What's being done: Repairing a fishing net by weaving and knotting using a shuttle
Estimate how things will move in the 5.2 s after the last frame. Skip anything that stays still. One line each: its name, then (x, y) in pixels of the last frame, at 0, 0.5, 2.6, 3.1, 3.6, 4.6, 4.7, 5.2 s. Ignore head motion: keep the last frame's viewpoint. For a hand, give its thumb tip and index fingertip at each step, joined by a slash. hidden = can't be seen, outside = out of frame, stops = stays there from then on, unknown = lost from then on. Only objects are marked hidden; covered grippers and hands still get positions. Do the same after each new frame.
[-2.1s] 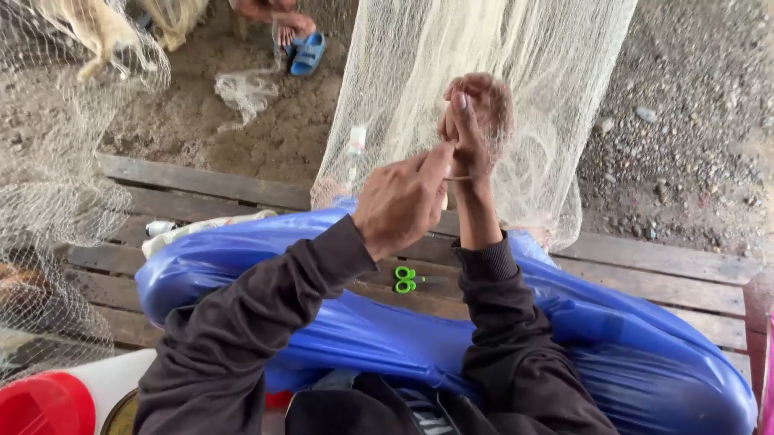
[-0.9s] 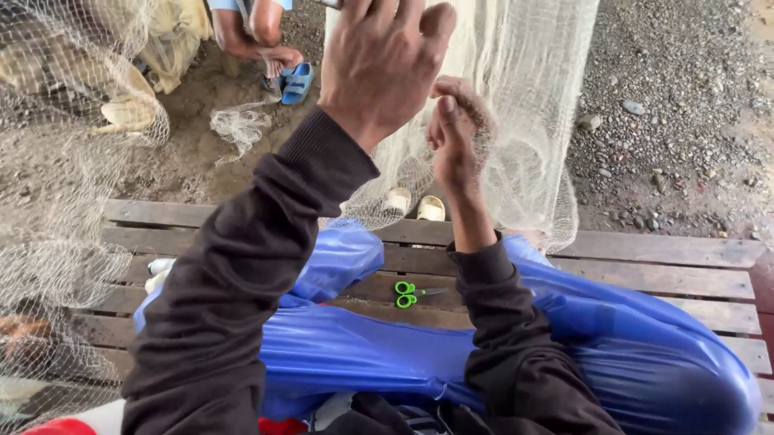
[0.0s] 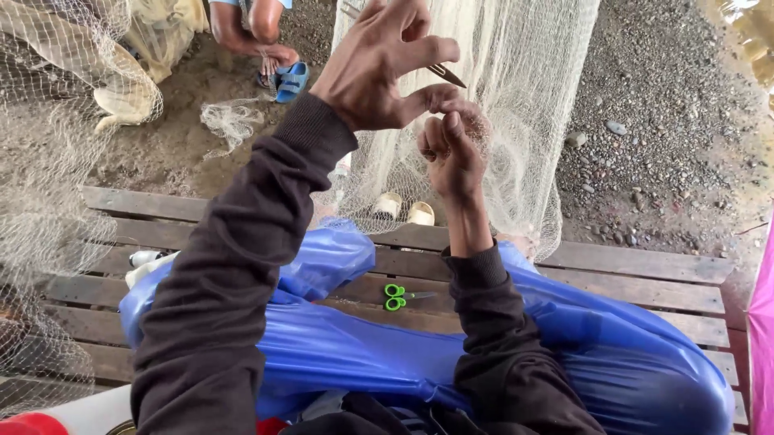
wooden netting shuttle: (409, 51) (468, 194) hidden hidden hidden (485, 252) (480, 253) (463, 234)
white fishing net: (466, 127) (452, 129) (479, 129) (478, 129) (478, 126) (452, 132) (450, 133) (442, 134)
left hand: (460, 97)/(453, 58) (505, 213)/(526, 217) unknown
right hand: (451, 119)/(440, 113) (451, 109)/(450, 106) (478, 86)/(461, 94) (474, 83)/(460, 90) (470, 86)/(459, 87) (465, 105)/(452, 106) (465, 109)/(454, 107) (452, 112)/(446, 104)

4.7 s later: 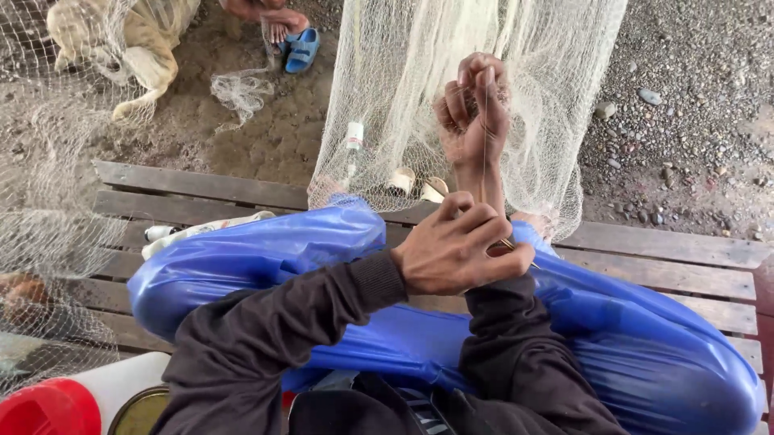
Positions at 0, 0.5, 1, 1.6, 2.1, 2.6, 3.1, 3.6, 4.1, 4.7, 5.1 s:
wooden netting shuttle: (496, 237) (478, 216) (480, 209) (483, 209) (410, 87) (344, 127) (374, 56) (424, 34) (475, 12) (506, 275) (494, 327)
white fishing net: (467, 103) (458, 105) (456, 103) (457, 103) (476, 104) (463, 106) (472, 102) (491, 96) (485, 92) (480, 99) (470, 102)
left hand: (503, 237)/(524, 254) (500, 235)/(521, 249) (512, 240)/(530, 249) (518, 238)/(535, 249) (412, 86)/(432, 59) (375, 118)/(368, 121) (394, 61)/(396, 59) unknown
right hand: (485, 75)/(472, 73) (470, 79)/(464, 70) (467, 83)/(459, 77) (464, 79)/(462, 78) (508, 53)/(493, 60) (494, 51)/(478, 69) (489, 47)/(472, 62) (493, 43)/(477, 58) (475, 49)/(466, 41) (492, 42)/(483, 55) (495, 47)/(487, 63)

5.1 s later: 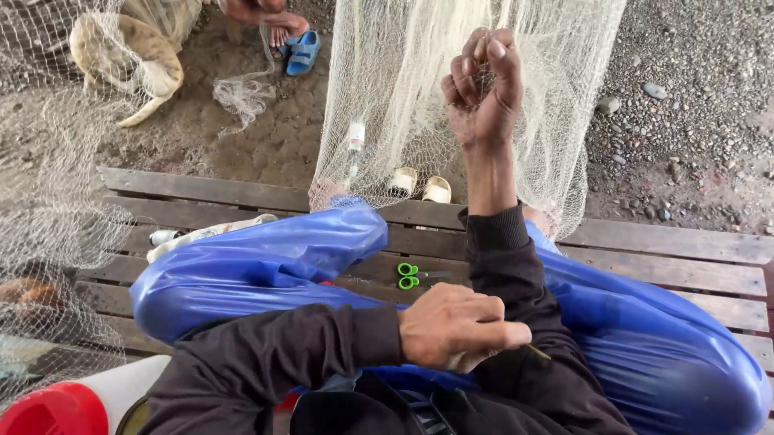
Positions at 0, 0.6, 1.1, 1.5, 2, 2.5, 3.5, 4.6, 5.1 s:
wooden netting shuttle: (496, 329) (482, 314) (503, 325) (498, 332) (502, 350) (439, 267) (424, 29) hidden (255, 174)
white fishing net: (467, 103) (462, 106) (459, 99) (456, 98) (448, 104) (457, 105) (477, 98) (478, 89) (470, 89)
left hand: (496, 337)/(522, 337) (499, 320)/(512, 319) (514, 335)/(529, 334) (514, 346)/(531, 343) (514, 363)/(533, 364) (454, 280)/(461, 274) (458, 30)/(453, 28) unknown
right hand: (491, 47)/(484, 63) (468, 73)/(463, 67) (522, 38)/(512, 29) (512, 53)/(508, 60) (465, 89)/(472, 84) (497, 60)/(480, 69) (496, 46)/(467, 56) (484, 39)/(481, 59) (483, 51)/(485, 64)

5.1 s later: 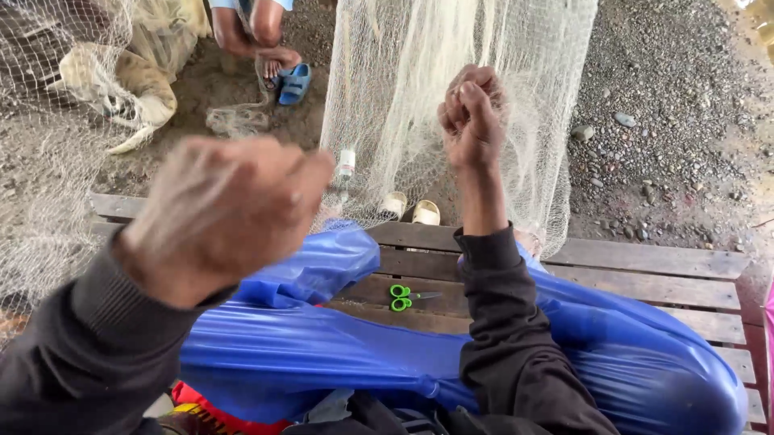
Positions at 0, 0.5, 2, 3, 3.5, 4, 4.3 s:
wooden netting shuttle: (260, 193) (385, 306) (398, 278) (383, 57) (418, 70) (435, 54) (388, 38)
white fishing net: (455, 118) (441, 118) (430, 122) (457, 122) (454, 122) (461, 121) (462, 117)
left hand: (315, 167)/(304, 193) (402, 312)/(423, 290) (411, 286)/(431, 254) (402, 68)/(401, 57) (456, 74)/(448, 64) (462, 66)/(458, 65) (441, 70)/(416, 75)
right hand: (465, 86)/(468, 96) (471, 114)/(467, 114) (426, 107)/(412, 100) (461, 91)/(434, 93) (444, 91)/(426, 63) (458, 88)/(441, 80) (468, 81)/(440, 80)

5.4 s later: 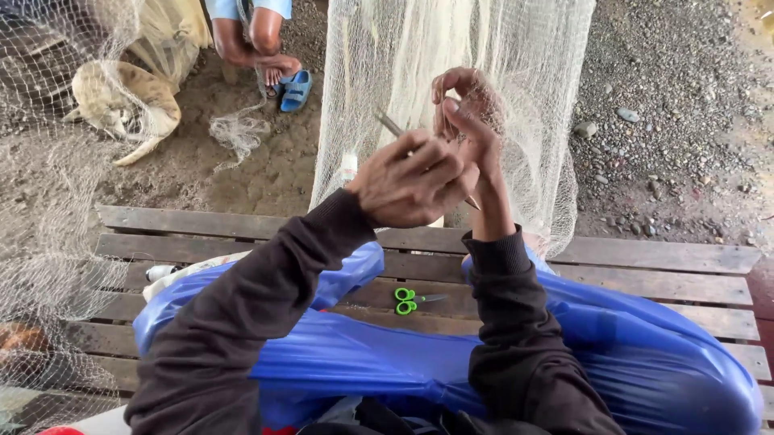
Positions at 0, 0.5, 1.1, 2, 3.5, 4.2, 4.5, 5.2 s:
wooden netting shuttle: (427, 160) (323, 183) (354, 234) (361, 275) (358, 33) (391, 49) (386, 39) (472, 235)
left hand: (462, 173)/(468, 171) (360, 167)/(372, 126) (381, 225)/(413, 195) (392, 259)/(435, 251) (422, 19)/(415, 22) (421, 65)/(446, 67) (426, 62)/(437, 68) (517, 271)/(532, 272)
right hand: (444, 103)/(447, 89) (440, 104)/(425, 90) (438, 103)/(433, 88) (433, 106)/(423, 99) (398, 125)/(389, 118) (437, 132)/(442, 125) (414, 136)/(412, 87) (437, 122)/(416, 105)

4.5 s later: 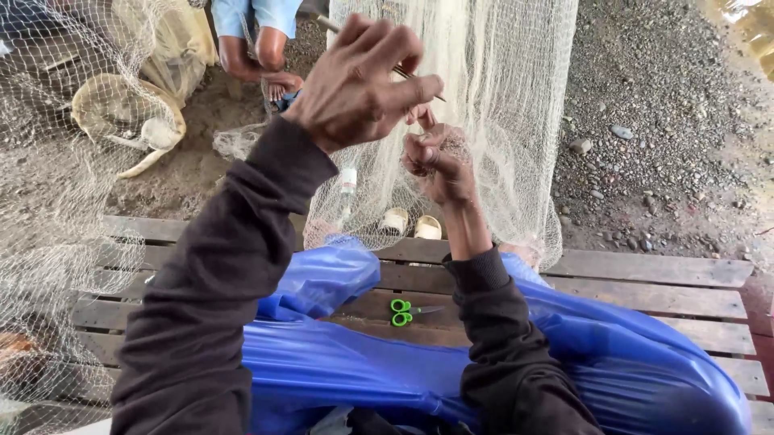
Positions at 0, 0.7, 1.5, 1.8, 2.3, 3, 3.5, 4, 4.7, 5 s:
wooden netting shuttle: (382, 59) (464, 245) (418, 240) (417, 245) (430, 262) (431, 260) (433, 262) (432, 257) (410, 69) (403, 58)
left hand: (420, 81)/(430, 87) (508, 280)/(522, 281) (446, 245)/(450, 210) (454, 253)/(459, 220) (464, 269)/(472, 236) (466, 271)/(479, 239) (464, 272)/(480, 242) (472, 274)/(492, 242) (444, 72)/(430, 83) (441, 59)/(437, 59)
right hand: (410, 150)/(408, 104) (432, 137)/(412, 121) (454, 113)/(447, 104) (468, 107)/(463, 92) (470, 108)/(465, 97) (477, 114)/(471, 104) (448, 122)/(440, 117) (460, 109)/(449, 113) (457, 101)/(450, 122) (455, 101)/(449, 114)

